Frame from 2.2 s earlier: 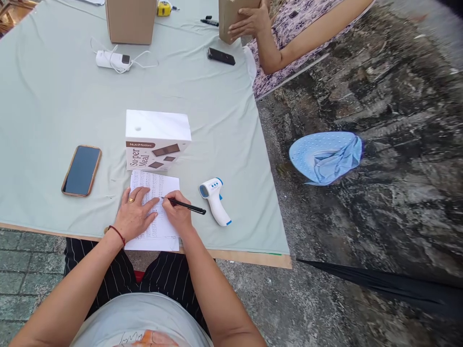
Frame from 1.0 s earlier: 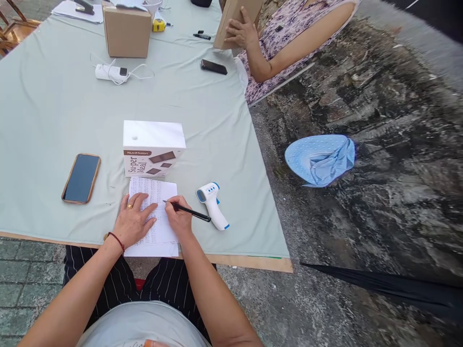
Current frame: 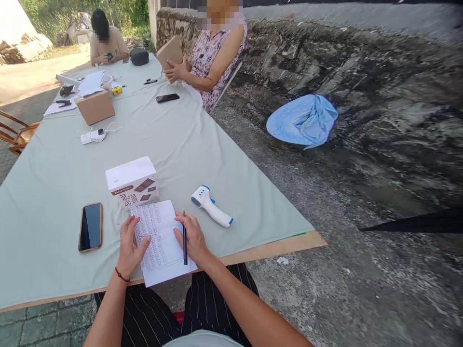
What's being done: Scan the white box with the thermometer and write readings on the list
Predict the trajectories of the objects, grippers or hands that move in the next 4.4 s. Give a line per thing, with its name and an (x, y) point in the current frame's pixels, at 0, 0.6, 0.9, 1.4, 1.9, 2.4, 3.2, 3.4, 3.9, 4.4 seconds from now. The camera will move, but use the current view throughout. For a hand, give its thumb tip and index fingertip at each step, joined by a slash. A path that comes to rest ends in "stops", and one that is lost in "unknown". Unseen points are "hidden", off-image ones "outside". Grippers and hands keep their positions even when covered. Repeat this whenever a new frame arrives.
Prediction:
black pen: (184, 238) (184, 239) (184, 229) (169, 204) (171, 215) (159, 217) (170, 218) stops
paper list sheets: (161, 242) (161, 240) (162, 241) (164, 243) (164, 241) (150, 235) (153, 236) stops
left hand: (146, 235)/(141, 220) (175, 273)/(160, 238) (172, 283)/(166, 247) (176, 282)/(169, 252) (174, 275)/(171, 260) (153, 266)/(161, 263) (160, 266)/(156, 250) (146, 224)/(142, 213) (149, 223)/(141, 212) (145, 221)/(137, 212)
right hand: (177, 229)/(174, 221) (177, 230)/(173, 221) (175, 219)/(172, 212) (158, 199)/(162, 194) (165, 208)/(163, 207) (156, 206)/(155, 209) (164, 208)/(161, 206) (166, 208)/(163, 205) stops

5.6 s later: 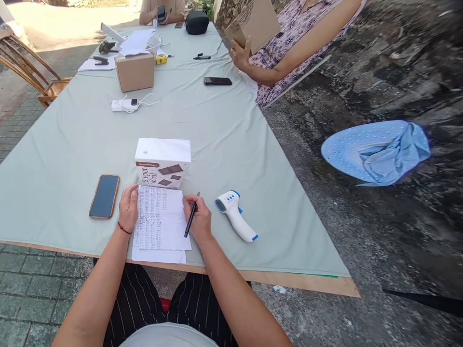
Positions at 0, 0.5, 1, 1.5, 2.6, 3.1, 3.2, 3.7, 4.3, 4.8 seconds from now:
white and blue infrared thermometer: (236, 214) (236, 214) (236, 214) (236, 214) (236, 214) (236, 214) (236, 214) (233, 209) (171, 200) (169, 200)
black pen: (192, 215) (194, 213) (194, 217) (189, 218) (170, 210) (170, 210) (171, 211) (163, 211) stops
left hand: (134, 191)/(138, 186) (125, 206)/(131, 200) (144, 214)/(140, 204) (154, 218)/(148, 205) (154, 177)/(143, 160) (146, 166)/(142, 159) (143, 172)/(142, 168) (146, 179)/(143, 169) stops
right hand: (187, 203)/(185, 200) (190, 204)/(187, 200) (187, 205)/(185, 201) (183, 209)/(181, 202) (176, 210)/(175, 206) (174, 208)/(175, 206) (174, 208)/(175, 207) (221, 212)/(234, 204) (165, 207)/(165, 206) (162, 205)/(163, 206)

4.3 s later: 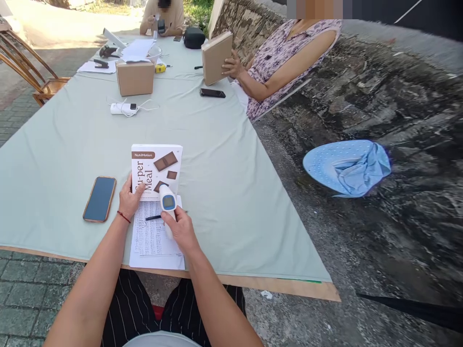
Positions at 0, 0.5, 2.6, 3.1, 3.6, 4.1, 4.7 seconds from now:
white Super Meal box: (156, 172) (155, 171) (150, 164) stops
white and blue infrared thermometer: (168, 204) (166, 204) (222, 219) stops
black pen: (161, 217) (161, 217) (166, 215) (212, 224) (187, 222) stops
left hand: (144, 183)/(142, 177) (145, 183)/(141, 175) (139, 180)/(131, 168) (160, 213)/(125, 173) (160, 214)/(127, 175) stops
right hand: (161, 211)/(161, 210) (159, 209)/(159, 210) (185, 215)/(181, 208) (189, 214)/(190, 214) (172, 219)/(172, 221) stops

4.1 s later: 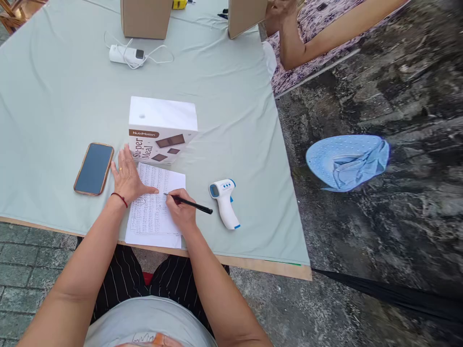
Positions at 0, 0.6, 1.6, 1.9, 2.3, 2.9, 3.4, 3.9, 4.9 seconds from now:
white Super Meal box: (161, 130) (161, 130) (161, 130) (161, 130) (161, 130) (161, 130) (161, 130) (171, 137) (162, 141)
white and blue infrared thermometer: (224, 201) (224, 201) (224, 201) (224, 201) (224, 201) (224, 201) (219, 191) (221, 202) (219, 187)
black pen: (190, 202) (191, 202) (190, 202) (194, 203) (193, 202) (177, 201) (190, 201) stops
left hand: (159, 191)/(127, 144) (158, 192)/(127, 143) (157, 192)/(127, 143) (157, 192)/(126, 143) (158, 191)/(126, 144) (145, 158)/(118, 129) (147, 162)/(129, 135) (155, 169)/(143, 140) (149, 162)/(133, 140)
right hand: (170, 197)/(169, 199) (171, 196)/(171, 199) (172, 197)/(172, 199) (173, 197)/(173, 199) (174, 196)/(174, 199) (189, 191)/(179, 178) (209, 191)/(215, 177) (177, 175)/(193, 156) (209, 194)/(213, 189)

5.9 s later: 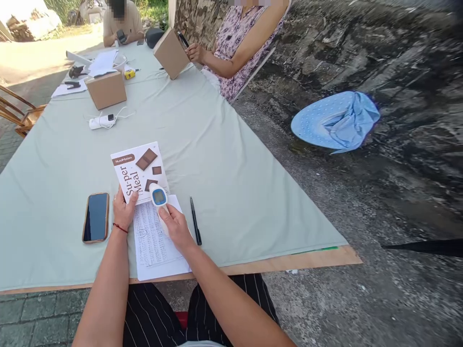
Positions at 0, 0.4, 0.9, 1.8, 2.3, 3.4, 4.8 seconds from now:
white and blue infrared thermometer: (160, 202) (166, 214) (183, 215) (228, 214) stops
left hand: (136, 192)/(133, 185) (136, 192)/(131, 183) (139, 193)/(129, 181) (150, 204)/(121, 183) (161, 221)/(126, 189) stops
right hand: (159, 207)/(153, 209) (165, 220)/(157, 216) (184, 223)/(175, 213) (197, 212)/(194, 202) (183, 220)/(181, 214) (173, 224)/(175, 227) (176, 223)/(177, 225)

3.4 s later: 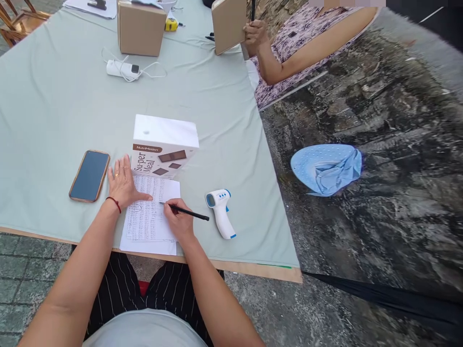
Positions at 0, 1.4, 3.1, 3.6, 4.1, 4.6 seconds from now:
white Super Meal box: (164, 146) (164, 146) (159, 142) (154, 143) stops
white and blue infrared thermometer: (221, 211) (221, 211) (221, 211) (207, 197) (166, 182) (164, 180)
left hand: (152, 198)/(128, 156) (152, 197)/(127, 154) (139, 166)/(120, 143) (135, 162)/(132, 150) stops
right hand: (165, 204)/(165, 207) (168, 204)/(168, 207) (192, 205)/(177, 192) (197, 202)/(196, 199) (160, 186)/(157, 192) (157, 186)/(155, 190)

